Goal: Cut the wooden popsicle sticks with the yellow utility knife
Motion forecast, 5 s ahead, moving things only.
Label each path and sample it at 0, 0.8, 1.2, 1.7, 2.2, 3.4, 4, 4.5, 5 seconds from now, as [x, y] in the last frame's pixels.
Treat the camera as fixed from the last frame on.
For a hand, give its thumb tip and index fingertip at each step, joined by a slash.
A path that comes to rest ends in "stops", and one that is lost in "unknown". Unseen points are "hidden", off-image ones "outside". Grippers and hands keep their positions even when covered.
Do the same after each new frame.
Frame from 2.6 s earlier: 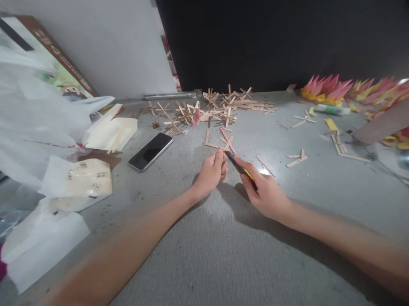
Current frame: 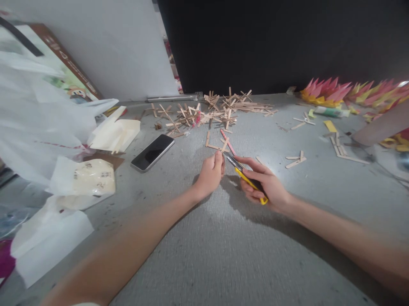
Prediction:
yellow and black utility knife: [247, 178] [247, 170] [247, 171] [245, 171] [244, 174] [245, 176] [243, 173] stops

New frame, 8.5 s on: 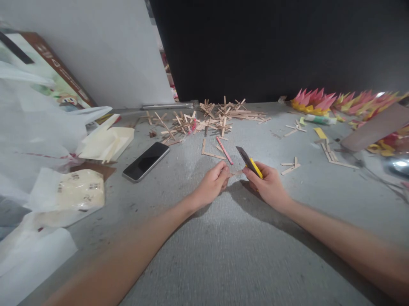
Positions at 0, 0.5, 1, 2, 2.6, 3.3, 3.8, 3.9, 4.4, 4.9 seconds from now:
yellow and black utility knife: [252, 166] [253, 165] [256, 163] [257, 163] [253, 166] [255, 172] [251, 193] stops
wooden popsicle stick: [236, 173] [236, 171] [238, 171] [238, 168] [229, 186] [226, 189] stops
left hand: [231, 168]/[224, 177] [237, 172]/[230, 178] [236, 171]/[230, 177] [231, 165]/[226, 173] [228, 174]/[225, 182] [229, 203]/[232, 185] [227, 206]/[230, 188] stops
right hand: [244, 169]/[247, 176] [243, 169]/[250, 177] [245, 167]/[250, 173] [248, 166]/[253, 173] [245, 168]/[249, 175] [254, 177]/[249, 172] [251, 196]/[261, 202] stops

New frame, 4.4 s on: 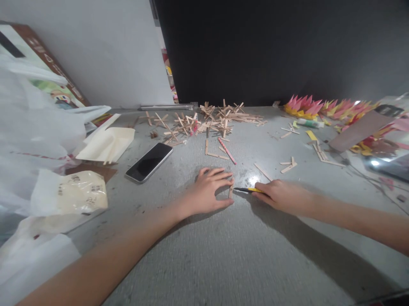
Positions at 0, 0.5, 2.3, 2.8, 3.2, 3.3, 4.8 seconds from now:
yellow and black utility knife: [253, 190] [253, 190] [246, 186] [248, 188] [240, 185] [239, 186] [255, 194]
right hand: [255, 193]/[262, 197] [253, 193]/[263, 198] [247, 188]/[256, 190] [251, 190]/[257, 196] [243, 187]/[251, 188] [246, 188]/[253, 191] [251, 197]/[257, 200]

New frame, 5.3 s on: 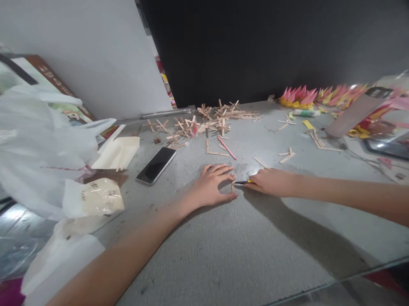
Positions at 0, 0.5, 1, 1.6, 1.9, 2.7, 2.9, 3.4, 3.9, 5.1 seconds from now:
yellow and black utility knife: [249, 182] [249, 180] [251, 161] [243, 174] [244, 178] [246, 181] [247, 182] [245, 181] [245, 181] [237, 176]
wooden popsicle stick: [233, 184] [233, 183] [234, 180] [233, 175] [235, 177] [235, 176] [235, 173] [233, 170] stops
left hand: [238, 197]/[236, 181] [238, 198]/[237, 174] [229, 181]/[225, 184] [229, 172]/[225, 179] [230, 176]/[227, 183] [231, 175]/[228, 180] [229, 174]/[231, 177] stops
right hand: [245, 186]/[252, 187] [245, 183]/[253, 183] [252, 168]/[250, 163] [253, 184]/[240, 171] [254, 186]/[241, 176] [255, 189]/[241, 178] [250, 188]/[239, 177] [251, 187]/[238, 171] [251, 187]/[239, 172] [250, 191]/[236, 172]

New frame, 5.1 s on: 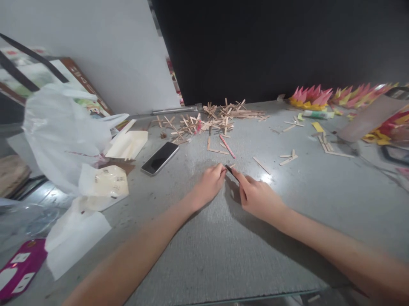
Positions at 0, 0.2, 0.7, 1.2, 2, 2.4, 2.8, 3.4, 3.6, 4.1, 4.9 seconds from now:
yellow and black utility knife: [234, 174] [233, 173] [240, 176] [241, 176] [238, 180] [238, 180] [240, 181] [257, 158] [259, 163] [247, 169] [250, 170]
wooden popsicle stick: [229, 167] [229, 168] [230, 168] [230, 167] [228, 167] [228, 168] [230, 166] [229, 168] [228, 163] [225, 158] [227, 171]
left hand: [225, 170]/[226, 175] [225, 171]/[225, 175] [225, 170]/[225, 174] [225, 170]/[225, 173] [223, 168]/[224, 173] [224, 169]/[225, 172] [226, 169]/[225, 173] [226, 166]/[226, 171] [223, 162]/[224, 164] [217, 158]/[221, 163] [221, 165]/[221, 168]
right hand: [245, 190]/[233, 171] [244, 188]/[233, 170] [246, 186]/[233, 168] [245, 182]/[234, 168] [244, 190]/[235, 171] [243, 188]/[233, 168] [245, 191]/[237, 172] [257, 166]/[254, 157] [256, 165]/[251, 157] [251, 174]/[243, 162] [250, 173]/[246, 167]

